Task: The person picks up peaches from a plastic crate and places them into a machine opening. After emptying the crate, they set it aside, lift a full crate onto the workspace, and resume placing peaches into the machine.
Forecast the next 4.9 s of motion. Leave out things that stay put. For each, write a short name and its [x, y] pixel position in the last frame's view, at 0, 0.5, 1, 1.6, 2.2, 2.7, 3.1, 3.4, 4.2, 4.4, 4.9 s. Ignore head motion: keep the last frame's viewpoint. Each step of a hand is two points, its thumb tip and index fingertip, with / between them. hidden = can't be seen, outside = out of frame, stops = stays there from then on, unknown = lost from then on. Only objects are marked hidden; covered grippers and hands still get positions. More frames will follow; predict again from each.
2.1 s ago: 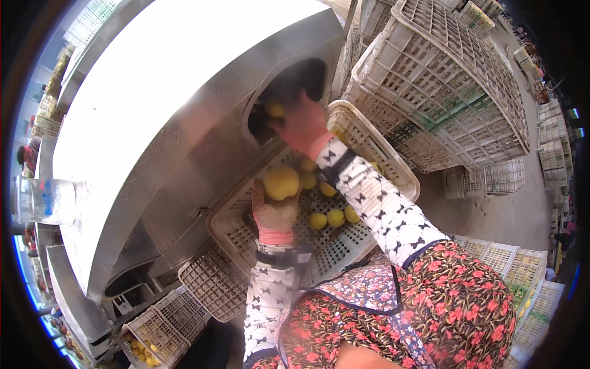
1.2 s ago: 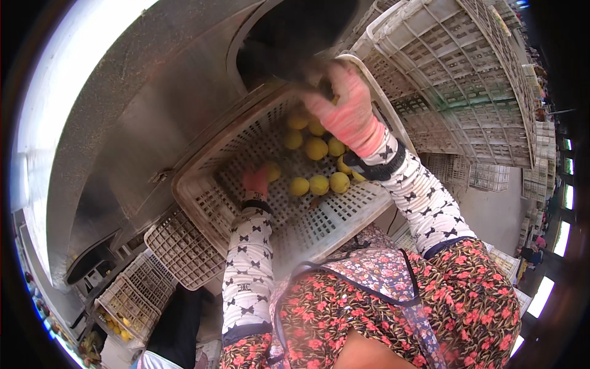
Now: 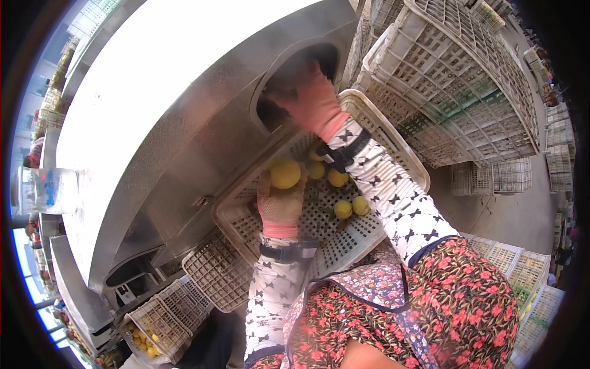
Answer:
yellow peach: [285, 173] [279, 85] hidden hidden hidden hidden hidden hidden hidden hidden hidden
yellow peach: hidden hidden [313, 170] [311, 204] [274, 221] [279, 239] [290, 226] [308, 200] hidden hidden hidden
yellow peach: hidden hidden [328, 175] [316, 182] [262, 210] [257, 208] [282, 194] [316, 153] hidden hidden hidden
yellow peach: hidden hidden hidden hidden hidden hidden hidden [339, 214] [339, 214] [336, 205] [296, 211]
left hand: [260, 169]/[273, 155] [283, 168]/[293, 167] [319, 168]/[306, 167] [308, 200]/[308, 194] [266, 214]/[264, 209] [272, 230]/[264, 221] [273, 204]/[284, 191] [287, 171]/[305, 159] [318, 176]/[315, 176] [343, 205]/[329, 196] [297, 206]/[296, 204]
right hand: [278, 111]/[288, 76] [269, 110]/[283, 80] [333, 183]/[334, 173] [320, 190]/[319, 174] [277, 218]/[269, 203] [263, 212]/[254, 199] [301, 221]/[282, 180] [311, 175]/[318, 116] [274, 100]/[289, 76] [320, 118]/[327, 101] [330, 160]/[331, 145]

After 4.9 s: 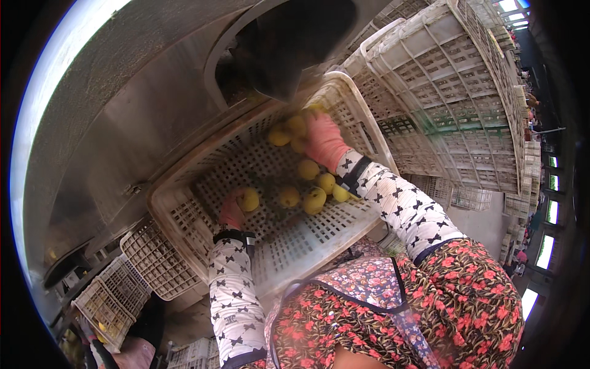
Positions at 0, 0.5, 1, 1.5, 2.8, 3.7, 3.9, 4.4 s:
yellow peach: [247, 198] [288, 211] [272, 233] [264, 198] hidden hidden hidden hidden
yellow peach: hidden [293, 172] [339, 157] hidden hidden hidden hidden hidden
yellow peach: hidden hidden hidden hidden [262, 156] [214, 199] [236, 213] hidden
yellow peach: hidden hidden hidden hidden hidden [241, 227] [240, 243] [263, 223]
left hand: [249, 193]/[247, 188] [272, 177]/[289, 173] [238, 196]/[250, 157] [214, 166]/[248, 139] [274, 158]/[243, 153] [195, 226]/[228, 178] [190, 228]/[247, 178] [211, 264]/[265, 175]
right hand: [300, 142]/[303, 123] [296, 187]/[289, 142] [315, 190]/[359, 104] [256, 221]/[264, 113] [298, 136]/[284, 132] [243, 140]/[284, 32] [253, 275]/[241, 144] [281, 288]/[279, 147]

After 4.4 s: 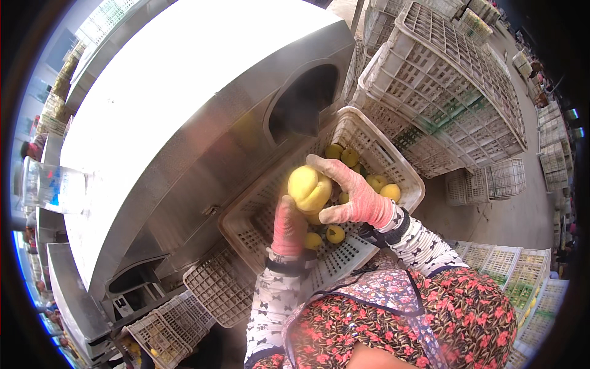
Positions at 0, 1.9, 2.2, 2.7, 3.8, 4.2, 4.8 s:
yellow peach: [313, 242] [313, 242] [313, 242] [313, 242] [318, 233] [321, 229] [328, 260]
yellow peach: hidden [317, 215] [306, 211] [300, 201] hidden hidden hidden
yellow peach: [345, 200] [345, 200] [339, 202] [328, 186] hidden hidden hidden
left hand: [287, 199]/[308, 173] [324, 217]/[313, 206] [301, 202]/[309, 202] [279, 190]/[294, 185] [317, 235]/[309, 231] [313, 227]/[315, 224] [337, 246]/[332, 241]
right hand: [319, 215]/[311, 156] [317, 169]/[319, 154] [335, 198]/[341, 194] [328, 199]/[321, 155] [311, 135]/[318, 108] [321, 7]/outside [191, 24]/[169, 37]

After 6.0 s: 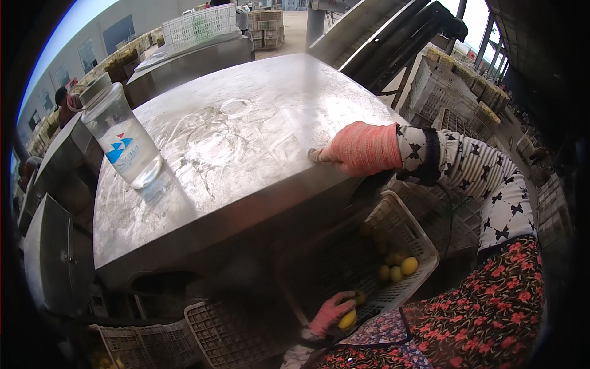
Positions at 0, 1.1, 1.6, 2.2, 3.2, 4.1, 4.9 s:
yellow peach with dark blemish: [358, 297] [358, 297] [358, 297] hidden [351, 240] [358, 234] [371, 220]
yellow peach: [347, 318] [351, 310] [351, 297] [366, 290] [379, 251] hidden hidden
yellow peach: hidden hidden hidden [400, 251] [385, 186] hidden hidden
left hand: [352, 300]/[354, 293] [357, 291]/[359, 288] [359, 289]/[355, 282] [369, 291]/[359, 278] [358, 230]/[368, 229] [377, 226]/[369, 218] [371, 211]/[375, 204]
right hand: [341, 156]/[321, 156] [372, 130]/[347, 128] [403, 184]/[394, 172] [412, 265]/[406, 260] [384, 198]/[387, 178] [385, 203]/[391, 177] [386, 229]/[392, 194]

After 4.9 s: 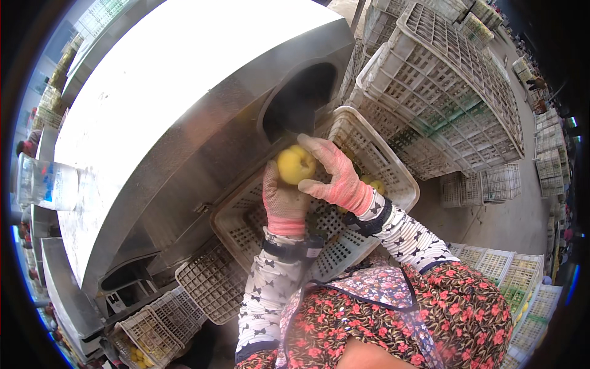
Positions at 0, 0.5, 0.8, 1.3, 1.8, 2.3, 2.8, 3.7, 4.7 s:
yellow peach with dark blemish: [296, 164] [282, 90] hidden hidden hidden hidden hidden hidden hidden
yellow peach: [348, 192] [348, 192] [342, 193] [305, 172] [296, 177] [314, 142] hidden hidden hidden
yellow peach: hidden hidden [338, 151] [325, 169] [311, 122] hidden hidden hidden hidden
yellow peach: hidden hidden hidden hidden [323, 195] hidden hidden [304, 188] [310, 161]
yellow peach: hidden hidden hidden hidden hidden hidden [324, 163] [321, 138] hidden
left hand: [276, 163]/[286, 148] [321, 185]/[323, 188] [353, 198]/[341, 187] [299, 176]/[310, 170] [268, 180]/[286, 167] [283, 157]/[300, 155] [316, 204]/[302, 197] [288, 166]/[299, 159] [283, 159]/[300, 154]
right hand: [297, 191]/[301, 133] [291, 93]/[305, 67] [338, 153]/[335, 137] [330, 178]/[317, 152] [300, 137]/[315, 102] [302, 164]/[308, 121] [325, 148]/[325, 131] [315, 155]/[321, 113] [305, 180]/[313, 135]

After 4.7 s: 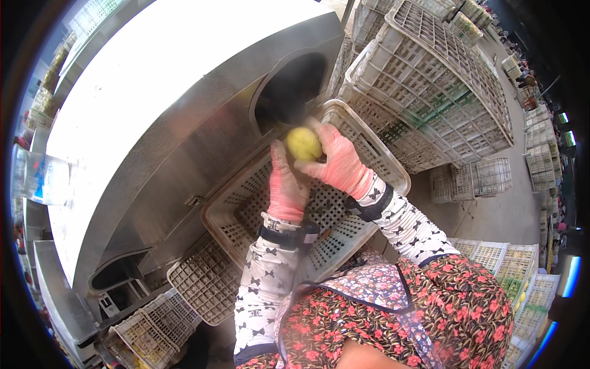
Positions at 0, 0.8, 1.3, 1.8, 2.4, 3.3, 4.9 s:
yellow peach: hidden [347, 195] [321, 208] [297, 206] [305, 185] [289, 106] hidden
yellow peach: hidden [357, 184] [337, 203] [310, 181] [312, 139] hidden hidden
yellow peach: hidden [333, 183] [272, 193] [272, 193] [272, 193] [272, 193] [283, 173]
left hand: [276, 141]/[293, 138] [302, 196]/[297, 200] [327, 206]/[315, 200] [292, 191]/[301, 194] [276, 158]/[299, 157] [295, 181]/[294, 181] [292, 180]/[254, 145]
right hand: [298, 162]/[306, 117] [333, 178]/[336, 174] [343, 204]/[343, 197] [314, 189]/[303, 180] [300, 153]/[311, 115] [288, 123]/[305, 92] [300, 186]/[288, 130]

